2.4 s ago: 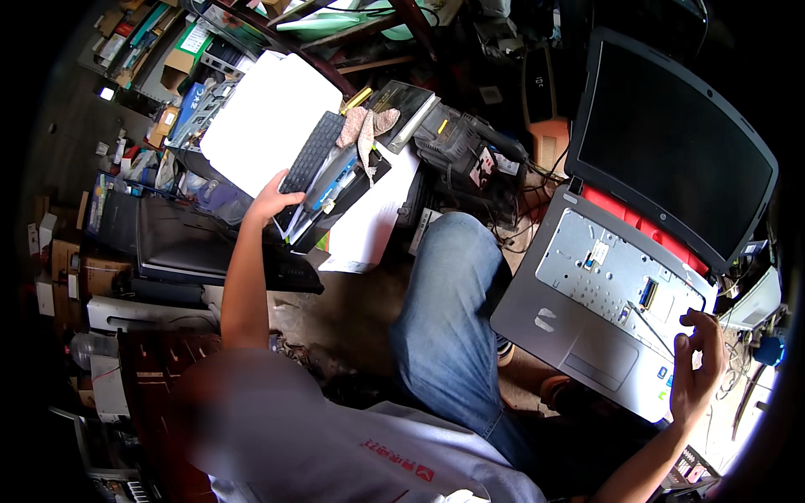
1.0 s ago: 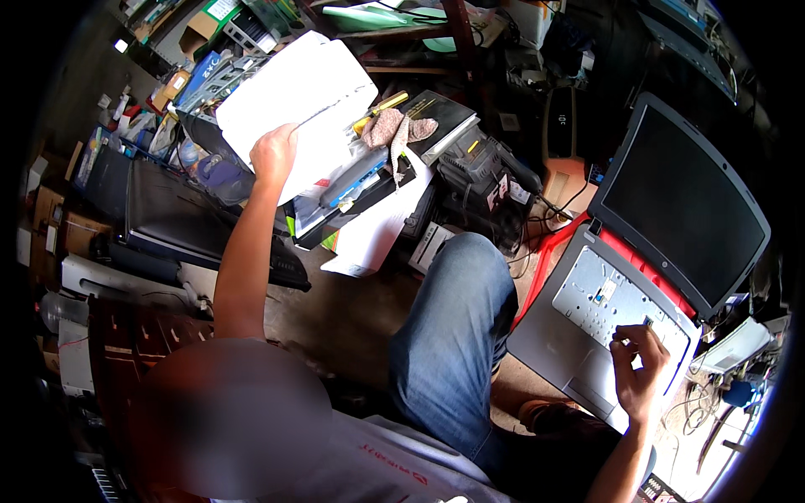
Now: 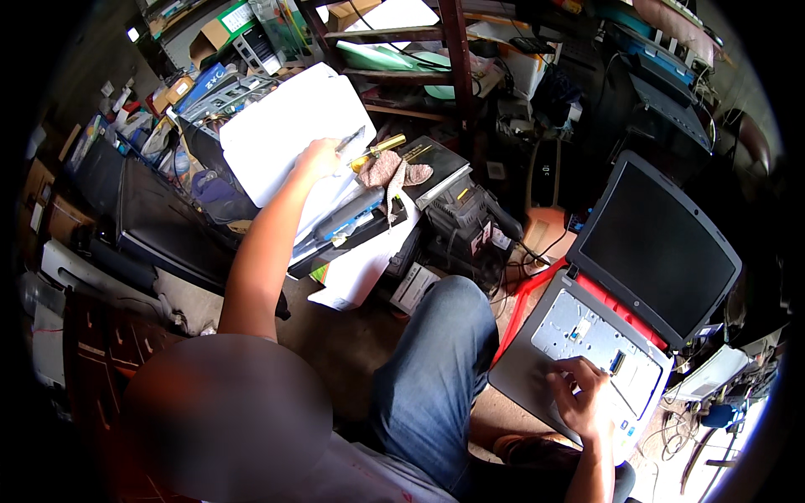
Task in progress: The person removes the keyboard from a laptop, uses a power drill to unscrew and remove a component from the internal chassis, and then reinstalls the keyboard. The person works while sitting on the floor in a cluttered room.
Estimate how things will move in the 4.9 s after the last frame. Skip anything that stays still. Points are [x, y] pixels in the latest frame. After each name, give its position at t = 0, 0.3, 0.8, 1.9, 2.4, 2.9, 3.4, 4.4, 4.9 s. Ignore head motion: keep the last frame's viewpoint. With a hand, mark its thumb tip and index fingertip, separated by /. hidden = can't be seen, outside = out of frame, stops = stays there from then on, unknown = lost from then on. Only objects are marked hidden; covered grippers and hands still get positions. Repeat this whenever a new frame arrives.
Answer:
black laptop keyboard: [340, 146] [339, 118] [566, 303] [661, 317] [671, 332] [663, 337] [634, 392] [644, 345] [633, 347]
blue electric screwdriver: [353, 224] [353, 224] [353, 224] [327, 159] [334, 189] [350, 202] [350, 202] hidden hidden
left hand: [336, 150]/[339, 141] [347, 127]/[366, 108] [517, 325]/[560, 304] [320, 182]/[313, 161] [325, 202]/[323, 183] [568, 305]/[622, 246] [577, 399]/[656, 359] [611, 371]/[636, 312] [600, 370]/[621, 307]
right hand: [555, 379]/[558, 370] [572, 366]/[577, 352] [604, 360]/[591, 328] [675, 399]/[675, 359] [688, 420]/[690, 378] [706, 388]/[694, 372] [671, 408]/[663, 394] [652, 384]/[648, 379] [634, 374]/[630, 365]

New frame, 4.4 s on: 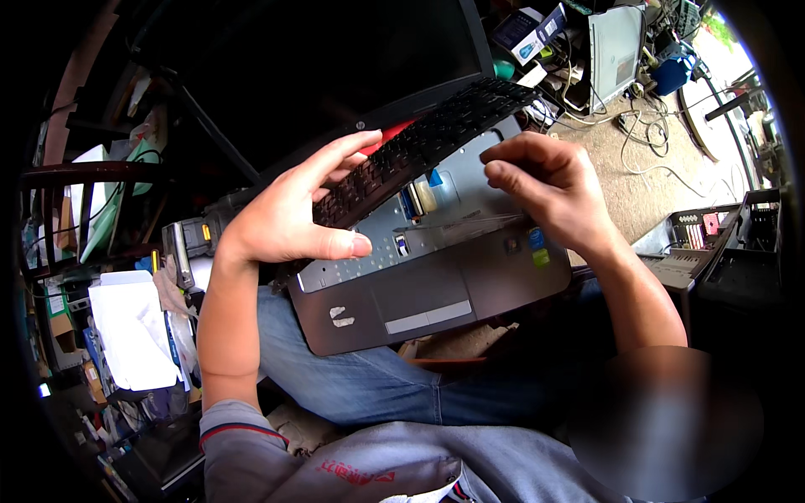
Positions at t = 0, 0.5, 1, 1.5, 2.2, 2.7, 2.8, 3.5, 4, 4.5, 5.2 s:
black laptop keyboard: [409, 153] [395, 175] [397, 189] [370, 181] [362, 175] [359, 177] [360, 179] [362, 178] [368, 177] [367, 179] [382, 192]
left hand: [365, 253]/[370, 133] [341, 275]/[344, 155] [327, 276]/[337, 157] [401, 318]/[391, 273] [396, 202]/[390, 202] [402, 207]/[390, 195] [400, 206]/[386, 190] [398, 206]/[385, 187] [397, 208]/[384, 187] [398, 207]/[387, 190] [407, 321]/[399, 263]
right hand: [491, 167]/[486, 163] [444, 190]/[441, 179] [489, 177]/[446, 134] [460, 160]/[447, 133] [449, 160]/[442, 134] [445, 169]/[433, 141] [447, 176]/[437, 145] [460, 172]/[442, 141] [469, 178]/[441, 144] [477, 182]/[446, 149] [465, 190]/[453, 162]

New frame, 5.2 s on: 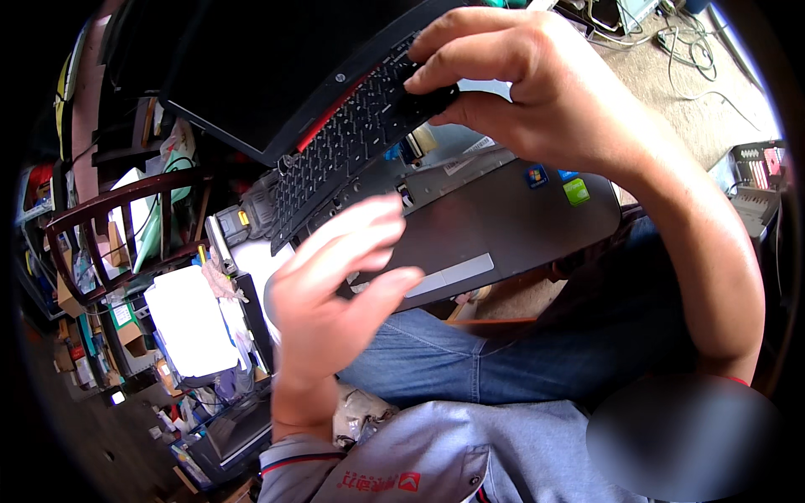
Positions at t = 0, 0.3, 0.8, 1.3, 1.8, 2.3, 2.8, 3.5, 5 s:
black laptop keyboard: [350, 141] [357, 129] [363, 133] [367, 157] [355, 173] [344, 190] [355, 185] [362, 184] [361, 188]
left hand: [415, 284]/[395, 217] [373, 210]/[336, 51] [374, 195]/[329, 69] [383, 224]/[337, 89] [372, 242]/[326, 93] [320, 92]/[363, 140] [387, 119]/[389, 140] [388, 138]/[390, 139] [378, 163]/[398, 157]
right hand: [454, 117]/[425, 87] [454, 111]/[427, 84] [418, 135]/[411, 123] [377, 132]/[364, 126] [398, 139]/[381, 136] [397, 141]/[396, 147] [399, 143]/[393, 134] [397, 132]/[404, 121] [404, 143]/[407, 131]

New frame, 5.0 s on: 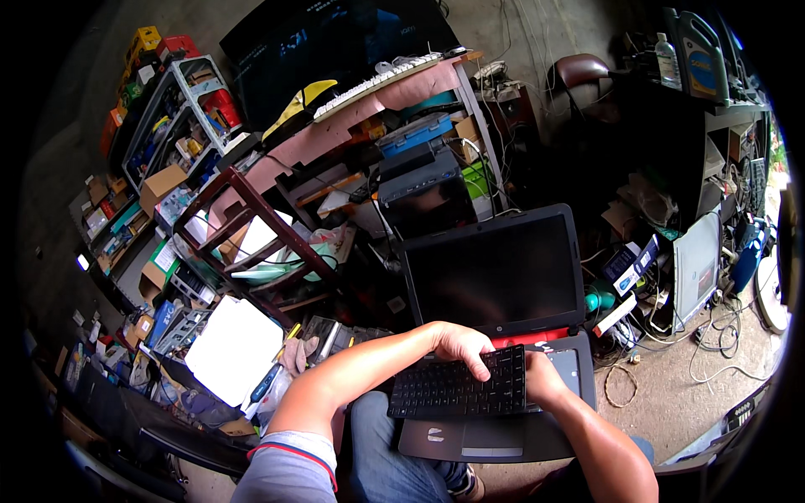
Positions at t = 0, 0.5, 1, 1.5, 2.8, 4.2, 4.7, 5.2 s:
left hand: [486, 379]/[492, 382] [488, 379]/[494, 382] [488, 375]/[493, 377] [490, 374]/[494, 377] [509, 341]/[505, 362] [484, 377]/[478, 378] [487, 378]/[476, 374] [493, 379]/[481, 376]
right hand: [500, 376]/[503, 369] [504, 388]/[508, 374] [506, 390]/[504, 368] [505, 395]/[499, 365] [509, 414]/[516, 402] [450, 411]/[448, 417] [452, 417]/[459, 414] [464, 424]/[472, 408]

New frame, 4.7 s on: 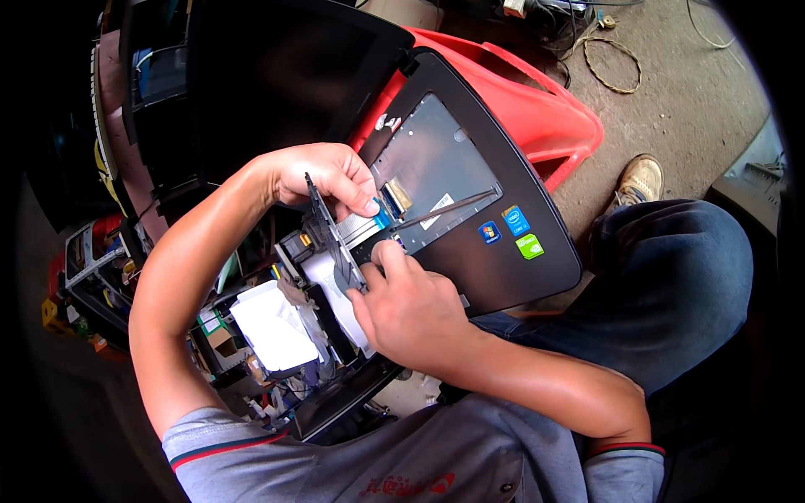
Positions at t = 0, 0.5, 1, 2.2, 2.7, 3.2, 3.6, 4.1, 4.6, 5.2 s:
black laptop keyboard: [335, 245] [348, 248] [345, 239] stops
right hand: [359, 300]/[372, 283] [368, 308]/[377, 267] [369, 292]/[379, 252] [369, 287]/[374, 255] [372, 294]/[383, 253] [374, 296]/[375, 258] [373, 295]/[374, 260] [375, 295]/[380, 257] unknown

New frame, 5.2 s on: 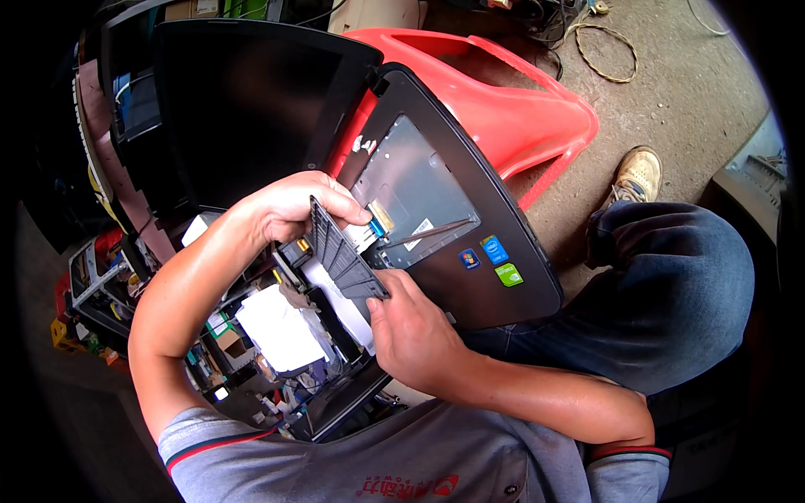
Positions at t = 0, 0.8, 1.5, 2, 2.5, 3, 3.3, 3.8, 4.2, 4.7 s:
black laptop keyboard: [340, 255] [341, 253] [345, 249] [344, 246] [349, 245] [363, 218] [346, 218] [348, 220] [344, 232] [340, 242]
metal tweezers: [425, 234] [425, 234] [425, 234] [425, 234] [425, 234] [422, 218] [420, 209] [420, 215] [406, 236] [406, 236]
left hand: [364, 217]/[363, 220] [367, 212]/[367, 217] [365, 207]/[365, 214] [364, 202]/[361, 210] [345, 172]/[354, 197] [371, 277]/[321, 205] [366, 273]/[314, 193] [367, 268]/[312, 191] [362, 273]/[312, 196] [375, 273]/[314, 196]
right hand: [371, 305]/[376, 274] [400, 305]/[399, 272] [394, 292]/[385, 240] [387, 288]/[381, 241] [396, 278]/[389, 231] [423, 255]/[419, 234] [443, 209]/[435, 188] [446, 195]/[444, 186] [409, 234]/[377, 172] [388, 202]/[307, 139]

